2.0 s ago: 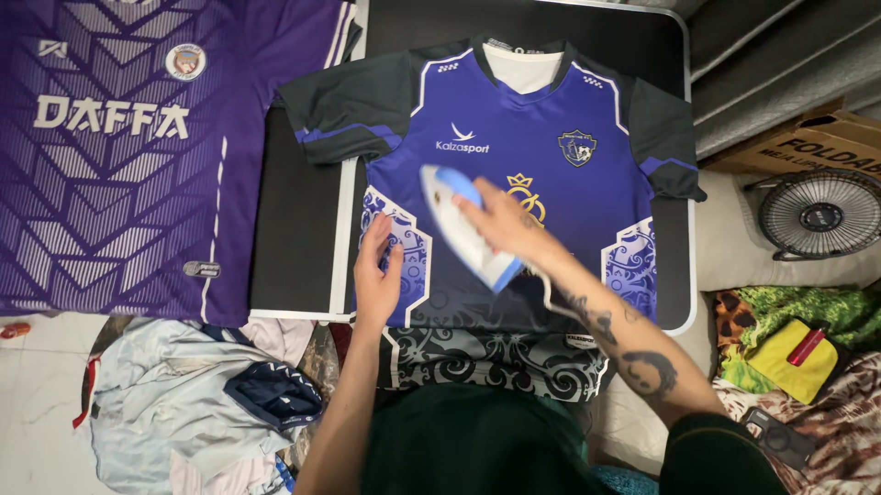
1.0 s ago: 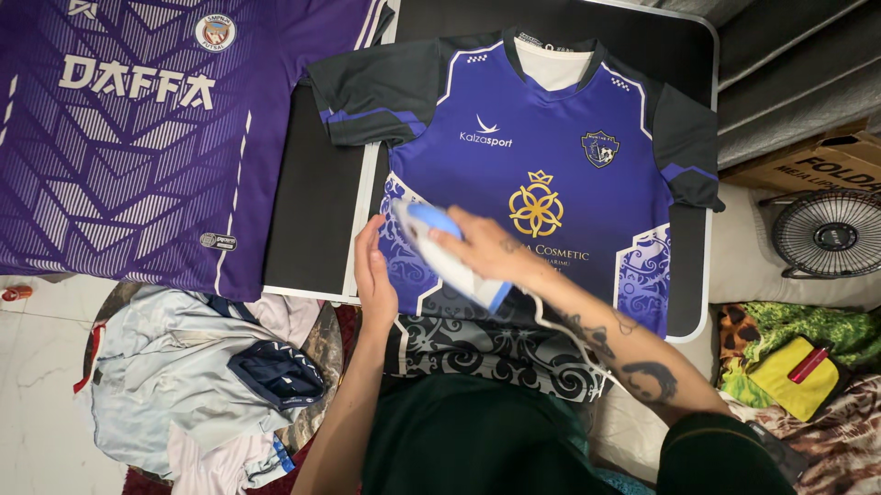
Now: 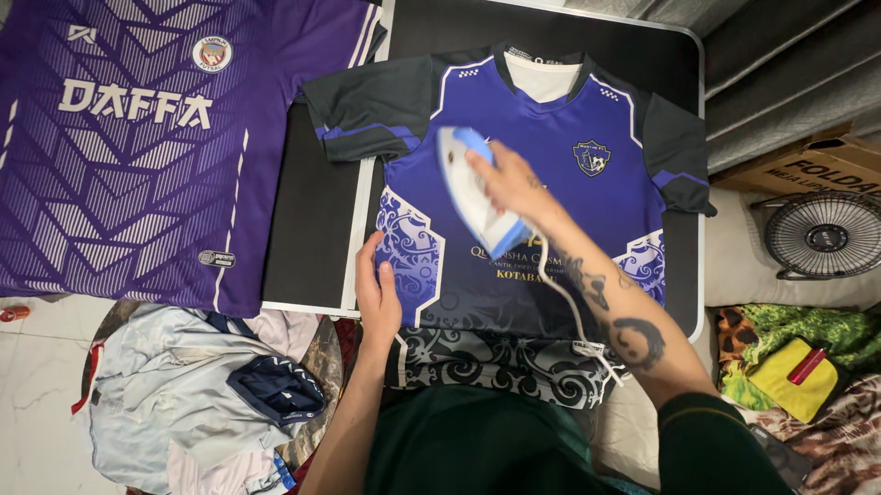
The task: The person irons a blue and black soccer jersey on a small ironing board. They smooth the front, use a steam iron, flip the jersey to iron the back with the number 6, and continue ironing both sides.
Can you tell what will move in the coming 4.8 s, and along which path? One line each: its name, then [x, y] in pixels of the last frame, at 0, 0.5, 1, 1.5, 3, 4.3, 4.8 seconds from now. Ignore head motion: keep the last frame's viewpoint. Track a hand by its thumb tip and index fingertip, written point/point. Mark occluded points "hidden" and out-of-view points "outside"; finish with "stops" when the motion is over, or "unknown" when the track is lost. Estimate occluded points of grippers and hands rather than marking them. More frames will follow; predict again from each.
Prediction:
blue and white iron: [479, 191] [499, 214] [525, 214] [553, 247] [558, 186] [575, 212] [541, 230]
left hand: [383, 260]/[379, 234] [405, 255]/[387, 228] [440, 250]/[425, 218] [452, 258]/[440, 226] [461, 263]/[450, 230] [456, 259]/[445, 228] [441, 250]/[433, 216]
right hand: [471, 154]/[482, 164] [494, 175]/[505, 187] [526, 176]/[533, 194] [556, 214]/[559, 228] [576, 145]/[567, 161] [591, 174]/[583, 186] [547, 197]/[546, 210]

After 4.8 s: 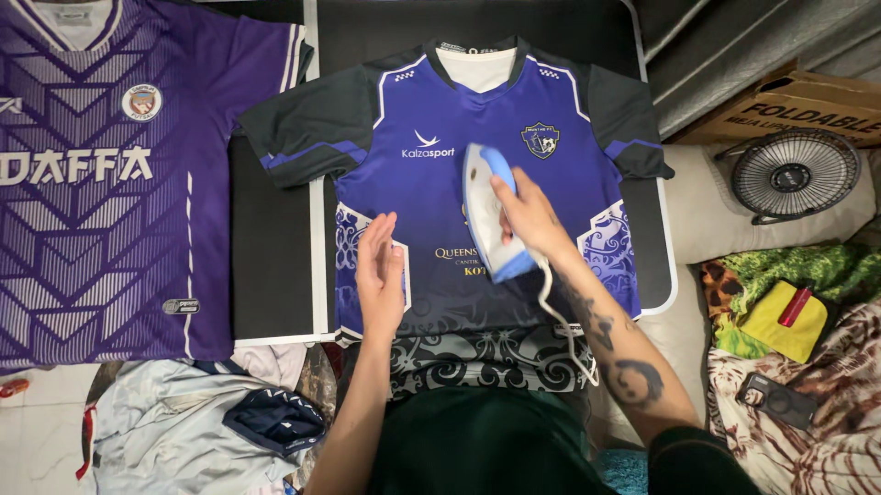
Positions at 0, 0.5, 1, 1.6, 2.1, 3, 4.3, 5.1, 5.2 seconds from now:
blue and white iron: [496, 212] [469, 194] [437, 215] [425, 196] [406, 212] [423, 260] [515, 185] [564, 259] [566, 249]
left hand: [398, 250]/[383, 218] [384, 248]/[366, 216] [379, 251]/[359, 218] [364, 253]/[345, 223] [355, 253]/[343, 224] [361, 255]/[349, 224] [388, 260]/[382, 232] [401, 256]/[398, 229] [403, 256]/[400, 229]
right hand: [494, 179]/[498, 191] [459, 160]/[467, 167] [425, 189]/[439, 195] [412, 168]/[424, 175] [396, 181]/[405, 190] [415, 239]/[426, 244] [523, 144]/[523, 157] [573, 230]/[569, 239] [576, 217]/[577, 232]

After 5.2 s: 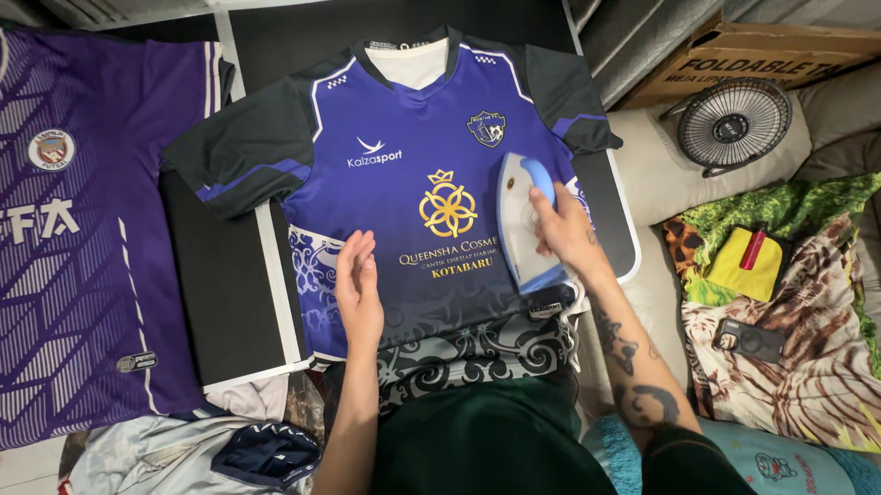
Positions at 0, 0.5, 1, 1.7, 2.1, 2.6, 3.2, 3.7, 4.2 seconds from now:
blue and white iron: [529, 223] [506, 108] [526, 200] [490, 164] [467, 242] [464, 183] [355, 271] [391, 151] [370, 208]
left hand: [368, 260]/[359, 233] [383, 257]/[373, 229] [391, 255]/[382, 227] [379, 261]/[365, 235] [378, 260]/[363, 237] [340, 271]/[321, 248] [316, 277]/[297, 254] [327, 273]/[305, 253] [330, 270]/[307, 252]
right hand: [532, 190]/[536, 205] [503, 59]/[504, 79] [530, 165]/[534, 181] [484, 121]/[486, 138] [461, 219]/[467, 222] [457, 145]/[458, 156] [334, 256]/[346, 241] [372, 107]/[387, 123] [349, 175]/[364, 180]

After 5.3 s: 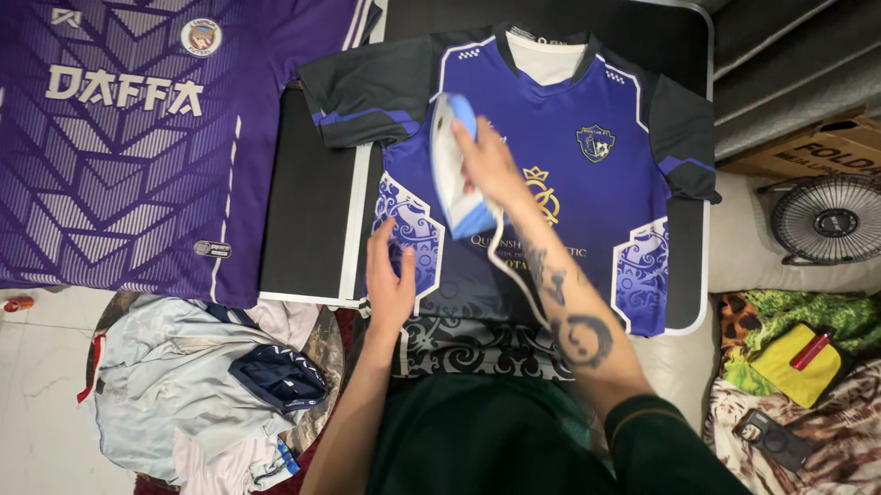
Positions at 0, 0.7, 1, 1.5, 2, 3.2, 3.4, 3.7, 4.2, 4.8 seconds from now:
blue and white iron: [458, 166] [452, 201] [441, 212] [417, 242] [420, 263] [516, 201] [495, 239] [533, 258] [590, 175] [596, 263]
left hand: [408, 247]/[391, 220] [400, 252]/[387, 225] [396, 254]/[383, 227] [388, 258]/[378, 230] [374, 260]/[368, 228] [437, 245]/[427, 216] [439, 229]/[432, 201] stops
right hand: [455, 125]/[465, 124] [453, 163]/[455, 175] [439, 178]/[445, 186] [407, 211]/[415, 205] [406, 239]/[414, 241] [524, 163]/[523, 175] [495, 206]/[499, 210] [539, 228]/[541, 230] [610, 132]/[602, 149] [613, 236]/[606, 254]

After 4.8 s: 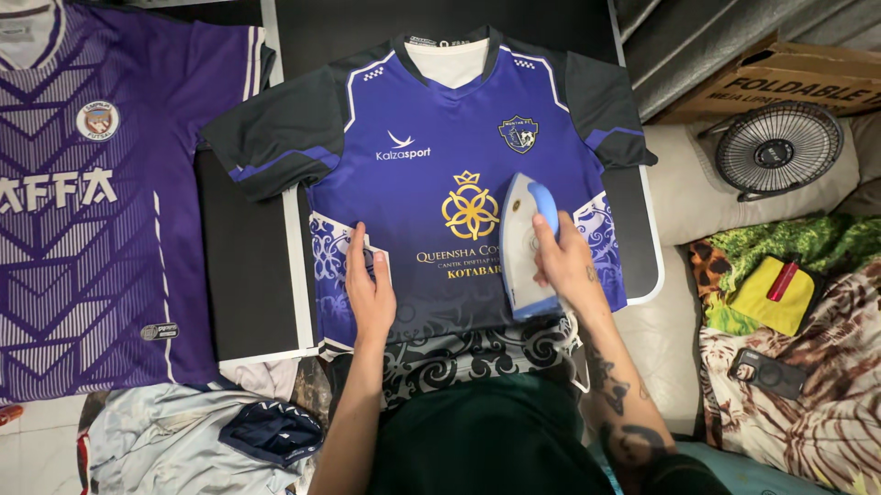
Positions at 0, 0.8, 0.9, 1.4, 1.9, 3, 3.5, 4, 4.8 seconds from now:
blue and white iron: [530, 247] [527, 76] [525, 76] [531, 63] [543, 223] [557, 262] [531, 153] [501, 242] [439, 251]
left hand: [377, 253]/[361, 226] [378, 252]/[362, 224] [378, 251]/[361, 224] [380, 252]/[360, 224] [391, 251]/[366, 225] [389, 254]/[374, 227] [393, 251]/[387, 223] [390, 255]/[381, 228] [358, 268]/[334, 234]
right hand: [536, 218]/[538, 235] [533, 19]/[531, 45] [533, 19]/[531, 45] [546, 2]/[540, 30] [550, 192]/[552, 209] [564, 232]/[560, 247] [536, 112]/[533, 125] [497, 216]/[503, 230] [428, 234]/[440, 234]

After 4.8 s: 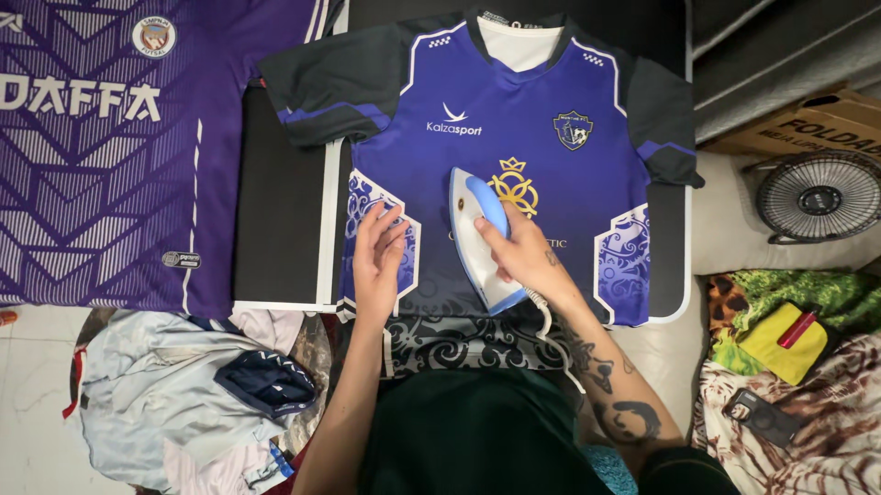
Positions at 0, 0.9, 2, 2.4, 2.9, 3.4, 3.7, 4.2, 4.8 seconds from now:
blue and white iron: [483, 241] [464, 212] [427, 241] [449, 227] [571, 197] [567, 212] [600, 160] [597, 261] [600, 131]
left hand: [399, 242]/[381, 202] [394, 240]/[375, 203] [377, 244]/[358, 210] [390, 242]/[373, 206] [404, 244]/[388, 207] [413, 243]/[402, 207] [415, 246]/[403, 208] [426, 244]/[416, 208] [438, 247]/[427, 210]
right hand: [478, 221]/[486, 224] [455, 193]/[466, 194] [410, 229]/[420, 214] [438, 208]/[450, 203] [577, 166]/[580, 176] [575, 183]/[578, 195] [612, 117]/[610, 134] [607, 236]/[607, 240] [612, 90]/[612, 105]

